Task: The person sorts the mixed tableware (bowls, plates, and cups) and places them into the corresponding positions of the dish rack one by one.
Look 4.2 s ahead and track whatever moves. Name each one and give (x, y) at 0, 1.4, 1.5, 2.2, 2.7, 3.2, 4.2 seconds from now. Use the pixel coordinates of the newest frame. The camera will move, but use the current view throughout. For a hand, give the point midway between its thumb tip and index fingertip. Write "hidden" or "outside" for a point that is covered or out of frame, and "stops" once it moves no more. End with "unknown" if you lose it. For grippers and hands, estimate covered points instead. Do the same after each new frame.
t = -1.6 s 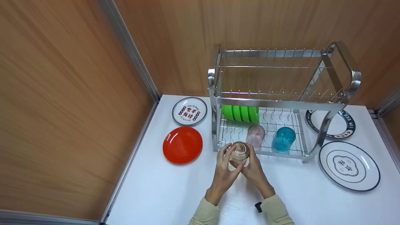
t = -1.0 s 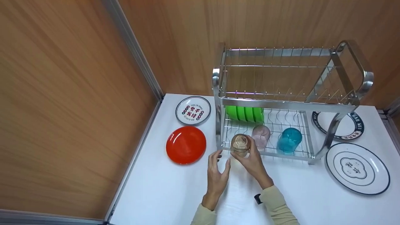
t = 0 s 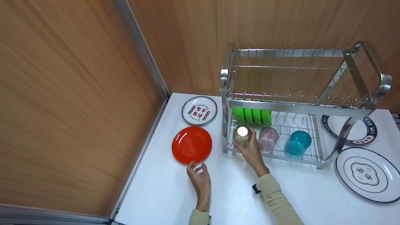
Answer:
red plate: (192, 145) (192, 145) (191, 145) (191, 148) (192, 151) (198, 156) (232, 167)
left hand: (197, 163) (187, 158) (186, 156) (180, 159) (176, 159) (178, 162) (207, 158)
right hand: (238, 136) (238, 131) (238, 130) (238, 134) (239, 140) (236, 153) (236, 180)

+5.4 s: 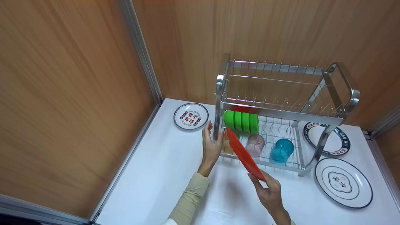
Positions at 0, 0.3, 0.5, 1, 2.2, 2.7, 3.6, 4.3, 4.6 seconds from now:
red plate: (244, 154) (250, 150) (253, 143) (254, 121) (249, 76) (246, 68) (236, 64) (232, 66) hidden
right hand: (248, 172) (252, 169) (253, 164) (252, 144) (241, 95) (238, 80) (226, 77) (222, 79) unknown

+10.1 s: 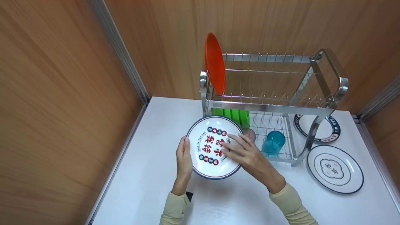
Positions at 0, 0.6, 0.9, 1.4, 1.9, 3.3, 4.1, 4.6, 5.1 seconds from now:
white plate with red characters: (216, 148) (223, 151) (228, 149) (231, 135) (240, 116) (243, 64) (231, 57) (228, 58) hidden
left hand: (187, 137) (190, 132) (195, 124) (206, 116) stops
right hand: (222, 154) (230, 161) (233, 161) (230, 154) (236, 142) (230, 83) (220, 71) (218, 70) unknown

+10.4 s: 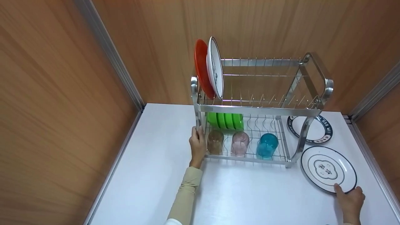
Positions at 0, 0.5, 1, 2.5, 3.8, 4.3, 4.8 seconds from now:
white plate with black flower emblem: (328, 169) (328, 169) (332, 171) (337, 175) (308, 167) (293, 166) (284, 161)
left hand: (199, 130) (199, 130) (199, 131) (205, 141) (233, 143) (245, 145) (257, 149)
right hand: (343, 186) (348, 186) (356, 184) (362, 182) (330, 165) (314, 160) (305, 155)

